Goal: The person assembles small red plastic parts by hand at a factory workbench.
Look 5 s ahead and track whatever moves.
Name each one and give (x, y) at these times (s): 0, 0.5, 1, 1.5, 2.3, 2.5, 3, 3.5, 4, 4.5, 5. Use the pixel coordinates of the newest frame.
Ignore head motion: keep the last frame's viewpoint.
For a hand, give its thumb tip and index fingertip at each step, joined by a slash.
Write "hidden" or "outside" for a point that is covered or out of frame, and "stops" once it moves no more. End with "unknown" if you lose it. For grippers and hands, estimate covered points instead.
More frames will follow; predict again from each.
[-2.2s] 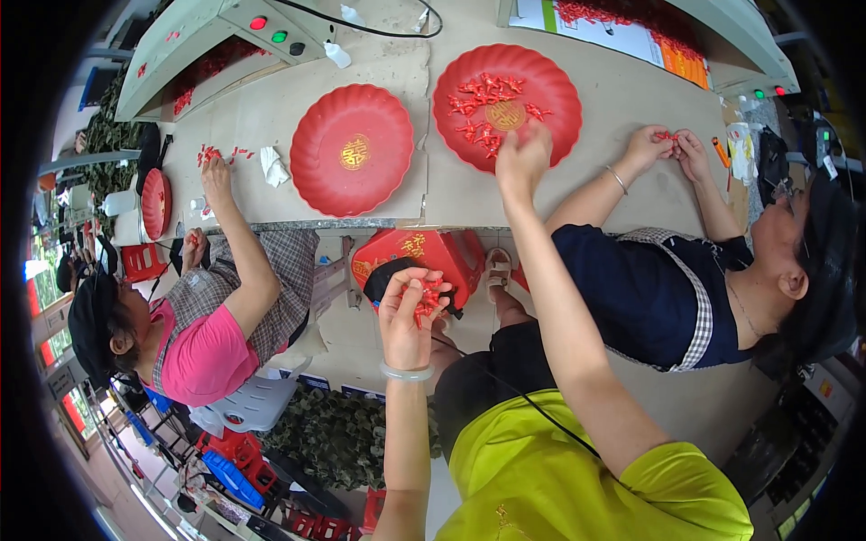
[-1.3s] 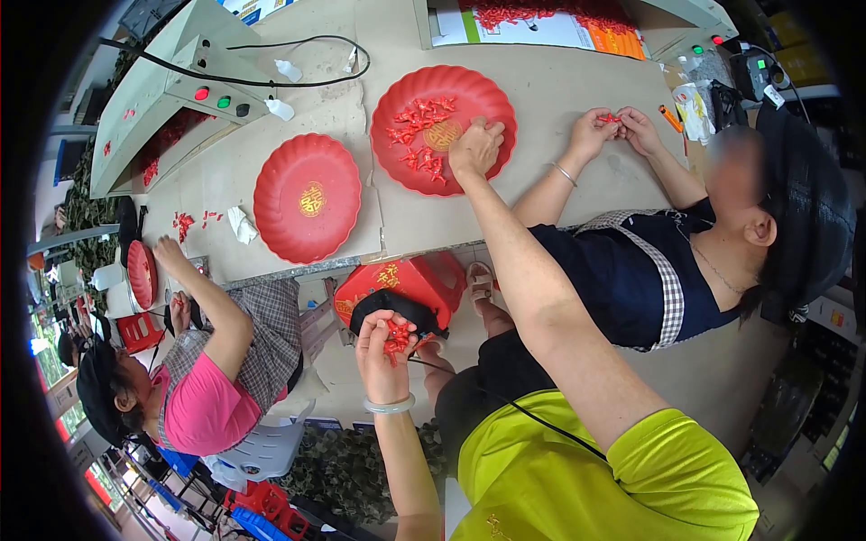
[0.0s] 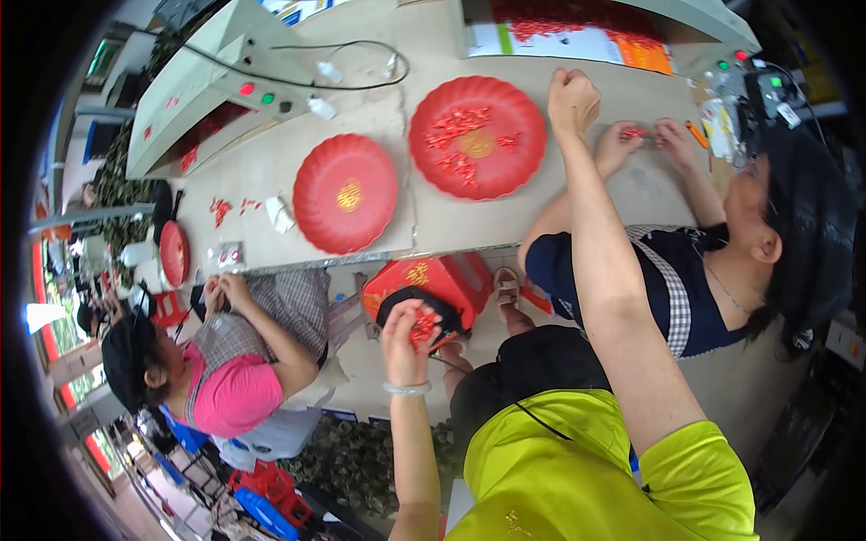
bunch of small red plastic figures: (424, 327) (416, 342) (400, 322) (404, 352) (394, 369) (394, 366) (438, 251) hidden hidden hidden hidden
small red plastic figure: hidden hidden (423, 307) (430, 331) (412, 338) (413, 335) hidden hidden hidden hidden hidden
left hand: (409, 310)/(418, 305) (402, 324)/(410, 319) (407, 306)/(409, 292) (419, 334)/(421, 336) (400, 344)/(405, 353) (400, 342)/(405, 351) (416, 236)/(435, 226) (393, 285)/(402, 273) (452, 441)/(454, 439) (433, 424)/(435, 420) (400, 366)/(379, 344)
right hand: (554, 77)/(562, 89) (471, 179)/(486, 164) (433, 309)/(418, 285) (423, 306)/(418, 300) (431, 344)/(434, 337) (433, 340)/(435, 335) (493, 343)/(494, 343) (485, 331)/(485, 329) (449, 331)/(450, 329) (474, 165)/(476, 159) (440, 211)/(447, 218)

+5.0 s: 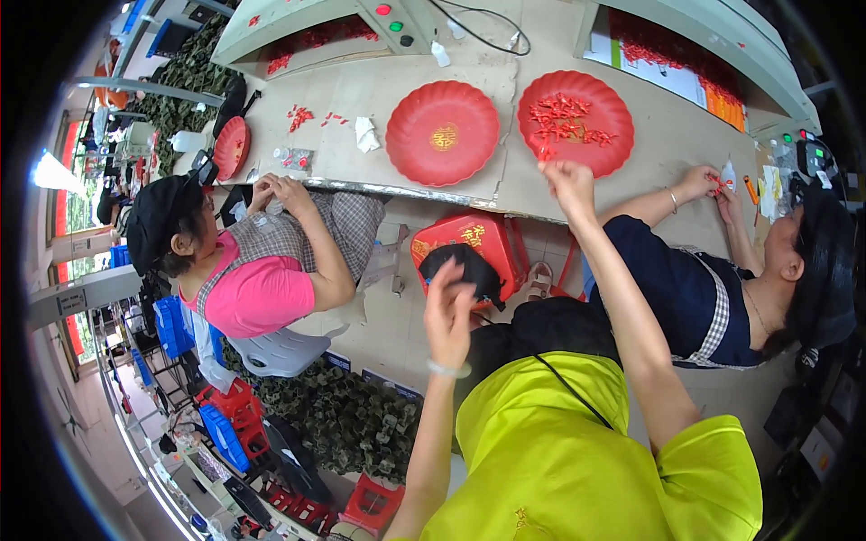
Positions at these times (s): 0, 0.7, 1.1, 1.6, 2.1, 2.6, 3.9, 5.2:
small red plastic figure: (545, 153) (490, 280) (496, 281) (495, 283) (494, 291) (488, 289) (469, 299) (468, 283)
small red plastic figure: hidden hidden hidden hidden hidden hidden (566, 129) (502, 270)
left hand: (467, 291)/(453, 265) (481, 260)/(484, 261) (486, 266)/(484, 271) (484, 267)/(483, 274) (492, 291)/(501, 279) (477, 286)/(478, 285) (465, 266)/(475, 260) (489, 262)/(492, 276)
right hand: (541, 169)/(544, 178) (501, 286)/(496, 280) (502, 289)/(493, 289) (504, 289)/(493, 293) (517, 282)/(499, 306) (504, 294)/(501, 304) (565, 135)/(577, 124) (521, 269)/(514, 261)

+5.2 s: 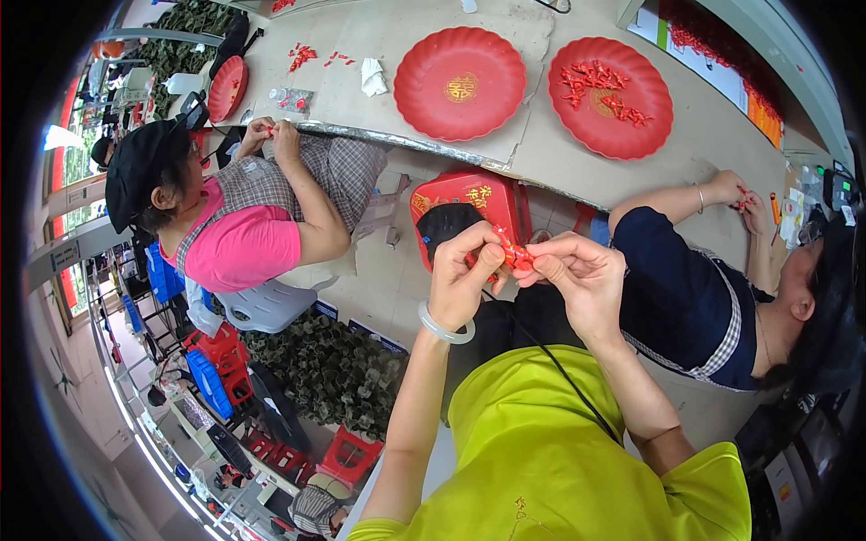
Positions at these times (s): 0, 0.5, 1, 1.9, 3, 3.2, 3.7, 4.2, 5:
small red plastic figure: (516, 254) (517, 251) (514, 250) (512, 257) (470, 290) (474, 275) (465, 245) (465, 270) (461, 277)
small red plastic figure: hidden hidden hidden hidden hidden hidden (505, 249) (513, 280) (511, 268)
left hand: (502, 243)/(503, 258) (504, 243)/(511, 237) (497, 249)/(508, 238) (494, 242)/(511, 243) (457, 245)/(466, 272) (476, 234)/(483, 223) (503, 232)/(511, 234) (507, 256)/(512, 265) (500, 267)/(509, 254)
right hand: (538, 257)/(531, 246) (550, 252)/(539, 240) (535, 269)/(537, 246) (527, 282)/(536, 244) (577, 102)/(589, 101) (587, 103)/(587, 105) (523, 256)/(507, 264) (519, 297)/(507, 289) (533, 279)/(544, 244)

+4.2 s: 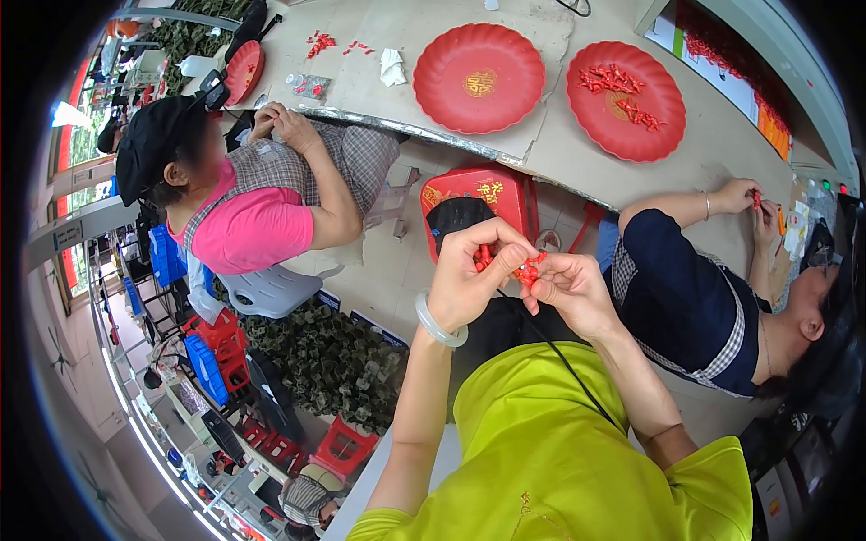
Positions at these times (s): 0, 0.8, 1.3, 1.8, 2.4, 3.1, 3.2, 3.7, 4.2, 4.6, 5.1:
small red plastic figure: (529, 269) (528, 258) (523, 251) (499, 248) (496, 288) hidden hidden hidden hidden hidden hidden
small red plastic figure: hidden hidden hidden hidden hidden (549, 187) (534, 228) (521, 253) (521, 261) (521, 263) (533, 252)
left hand: (526, 245)/(530, 254) (517, 256)/(526, 244) (512, 250)/(510, 243) (493, 247)/(484, 223) (485, 266)/(502, 243) (511, 219)/(522, 206) (533, 230)/(534, 214) (524, 250)/(526, 246) (521, 257)/(531, 252) (522, 262)/(527, 248) (528, 258)/(526, 226)
right hand: (535, 286)/(522, 280) (548, 271)/(562, 236) (549, 268)/(562, 240) (571, 193)/(578, 174) (587, 94)/(605, 82) (581, 181)/(595, 170) (563, 243)/(573, 234) (548, 260)/(540, 254) (547, 272)/(543, 262) (548, 277)/(553, 261) (552, 277)/(558, 263)

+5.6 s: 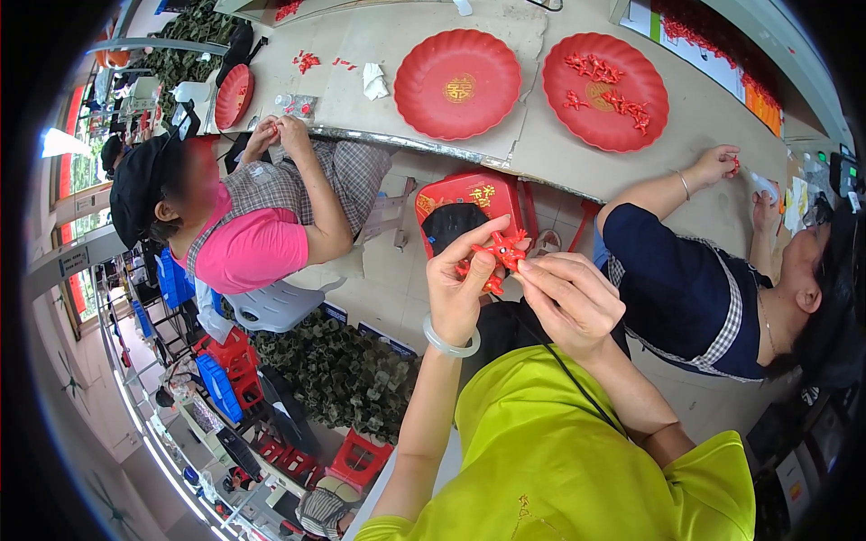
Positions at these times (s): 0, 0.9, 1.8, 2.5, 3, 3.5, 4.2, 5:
small red plastic figure: (507, 249) (515, 266) (520, 253) (552, 210) hidden hidden hidden hidden
small red plastic figure: hidden hidden hidden hidden hidden hidden (567, 137) (510, 244)
left hand: (492, 249)/(500, 221) (518, 276)/(516, 244) (521, 268)/(524, 236) (555, 244)/(551, 196) (492, 279)/(488, 246) (491, 284)/(488, 254) (504, 255)/(497, 223) (508, 248)/(514, 235)
right hand: (531, 275)/(533, 261) (541, 258)/(536, 248) (565, 245)/(540, 241) (565, 175)/(538, 165) (644, 78)/(626, 72) (627, 113)/(640, 104) (582, 127)/(575, 120) (535, 236)/(529, 225)

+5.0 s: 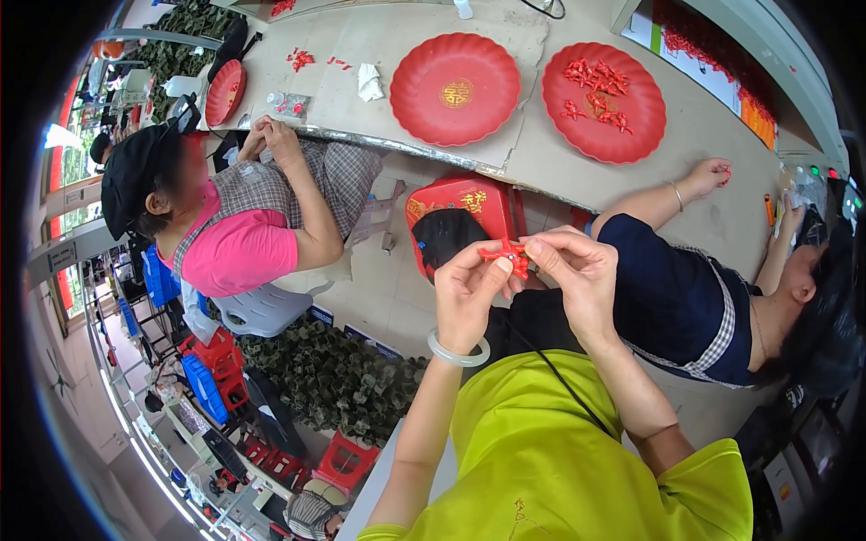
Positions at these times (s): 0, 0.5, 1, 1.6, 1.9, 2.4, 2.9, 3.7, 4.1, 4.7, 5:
small red plastic figure: (509, 256) (510, 262) (517, 266) (513, 264) (512, 269) (516, 276) (520, 266) (600, 158) (652, 125) (693, 130) (685, 138)
left hand: (507, 261)/(513, 247) (503, 266)/(513, 255) (514, 273)/(521, 257) (510, 264)/(512, 247) (514, 272)/(514, 261) (508, 275)/(513, 269) (521, 268)/(522, 259) (562, 169)/(569, 171) (485, 250)/(496, 249) (454, 270)/(465, 268) (452, 277)/(462, 276)
right hand: (535, 248)/(529, 237) (538, 255)/(529, 249) (544, 262)/(540, 257) (530, 281)/(538, 259) (541, 268)/(539, 264) (545, 266)/(536, 265) (545, 267)/(543, 262) (611, 181)/(604, 172) (654, 136)/(652, 133) (687, 131)/(684, 133) (676, 143)/(675, 143)

